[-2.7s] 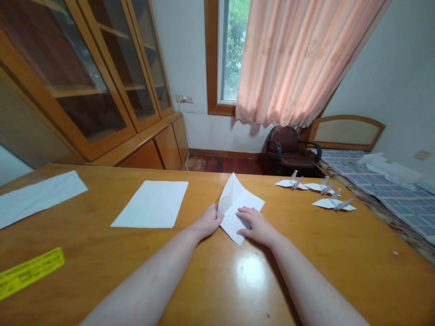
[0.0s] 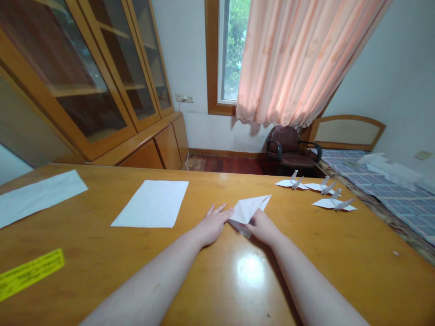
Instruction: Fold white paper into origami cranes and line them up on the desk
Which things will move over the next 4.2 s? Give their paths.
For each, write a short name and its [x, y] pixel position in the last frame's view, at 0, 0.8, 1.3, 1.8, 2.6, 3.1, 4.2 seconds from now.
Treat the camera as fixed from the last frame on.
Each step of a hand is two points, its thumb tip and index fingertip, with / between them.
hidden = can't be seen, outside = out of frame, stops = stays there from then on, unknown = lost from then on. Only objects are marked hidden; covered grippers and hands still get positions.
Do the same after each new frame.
partly folded white origami paper: [246, 211] [242, 218] [241, 217] [236, 216] [238, 219] [239, 219] [234, 219]
left hand: [221, 222]/[236, 210] [231, 231]/[234, 218] [231, 233]/[233, 216] [233, 232]/[228, 201] [225, 226]/[236, 208] [229, 228]/[235, 209] [238, 253]/[231, 223]
right hand: [240, 225]/[234, 216] [249, 209]/[245, 218] [245, 213]/[248, 222] [237, 228]/[230, 223] [239, 229]/[229, 217] [244, 239]/[240, 231] [235, 234]/[239, 208]

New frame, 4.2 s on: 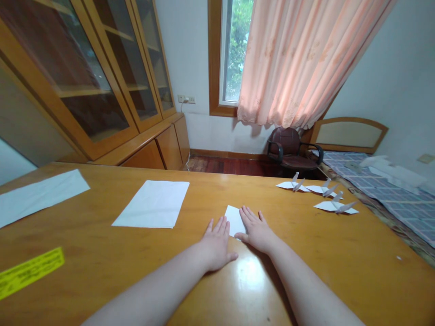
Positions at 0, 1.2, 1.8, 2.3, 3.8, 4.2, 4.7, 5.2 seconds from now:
left hand: [238, 256]/[232, 225] [224, 221]/[222, 222] [225, 217]/[225, 217] [226, 213]/[231, 215] [238, 232]/[237, 212] [231, 225]/[233, 209] [221, 213]/[225, 207] [225, 218]/[230, 216]
right hand: [235, 236]/[239, 210] [236, 234]/[240, 210] [240, 228]/[236, 216] [239, 228]/[236, 219] [238, 229]/[236, 212] [242, 227]/[242, 213] [245, 224]/[242, 211] [246, 220]/[243, 218]

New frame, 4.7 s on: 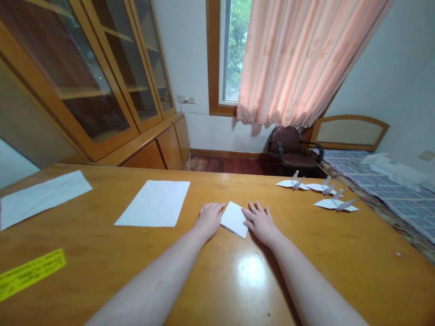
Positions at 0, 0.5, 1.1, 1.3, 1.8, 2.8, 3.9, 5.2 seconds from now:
left hand: [222, 211]/[226, 205] [225, 216]/[230, 215] [226, 226]/[231, 220] [229, 221]/[230, 219] [230, 217]/[228, 218] [226, 214]/[227, 208] [233, 224]/[227, 205] [236, 233]/[237, 214]
right hand: [245, 222]/[242, 210] [247, 218]/[243, 216] [245, 221]/[239, 222] [240, 225]/[240, 224] [241, 225]/[241, 223] [244, 234]/[240, 213] [242, 229]/[238, 217] [248, 222]/[240, 220]

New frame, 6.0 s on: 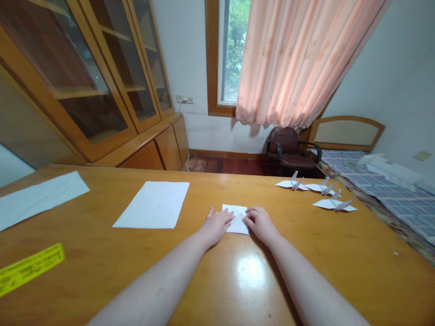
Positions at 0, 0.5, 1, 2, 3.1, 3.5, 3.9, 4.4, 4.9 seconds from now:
left hand: [230, 223]/[236, 218] [231, 224]/[238, 218] [233, 226]/[241, 217] [234, 227]/[242, 219] [234, 230]/[241, 218] [233, 230]/[241, 218] [236, 231]/[243, 221] [240, 238]/[240, 227] [241, 241]/[239, 224]
right hand: [244, 218]/[245, 221] [244, 218]/[247, 220] [243, 218]/[243, 218] [244, 215]/[245, 221] [244, 220]/[247, 212] [250, 213]/[242, 210] [244, 216]/[236, 214] stops

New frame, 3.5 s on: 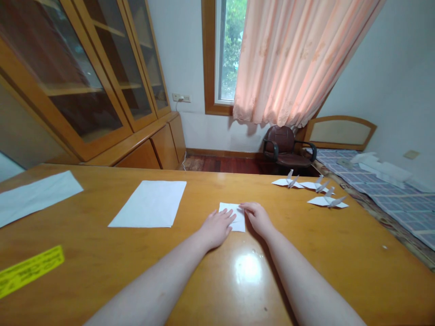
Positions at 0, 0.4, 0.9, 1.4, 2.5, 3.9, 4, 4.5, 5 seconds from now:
partly folded white origami paper: [235, 216] [232, 215] [229, 215] [230, 216] [231, 216] [232, 215] [232, 215] [225, 213] [228, 219]
left hand: [231, 228]/[238, 216] [233, 229]/[240, 218] [237, 235]/[237, 225] [238, 239]/[236, 222] [227, 228]/[223, 223] [230, 232]/[235, 225] [231, 233]/[235, 226] [235, 232]/[233, 227] [225, 230]/[229, 211]
right hand: [247, 211]/[239, 209] [241, 214]/[233, 212] [240, 217]/[232, 212] [239, 216]/[232, 212] [238, 222]/[233, 212] [248, 222]/[235, 214] [249, 221]/[236, 213] [239, 217]/[233, 217] [236, 221]/[233, 216]

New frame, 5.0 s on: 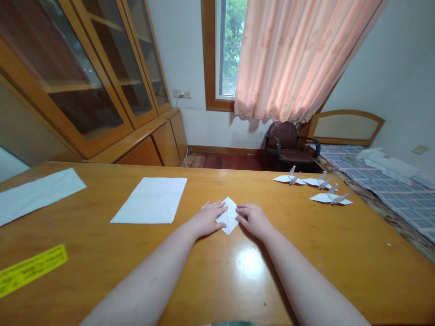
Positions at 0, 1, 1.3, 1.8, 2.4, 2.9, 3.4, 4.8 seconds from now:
left hand: [226, 227]/[229, 208] [222, 209]/[225, 204] [222, 209]/[225, 205] [223, 210]/[225, 205] [222, 210]/[224, 203] [221, 210]/[223, 210] [222, 210]/[223, 209] [222, 211]/[222, 202]
right hand: [236, 218]/[233, 212] [228, 227]/[228, 221] [227, 227]/[228, 220] [227, 228]/[228, 218] [229, 223]/[227, 218] [228, 228]/[227, 219] [229, 233]/[228, 218] [230, 232]/[228, 218]

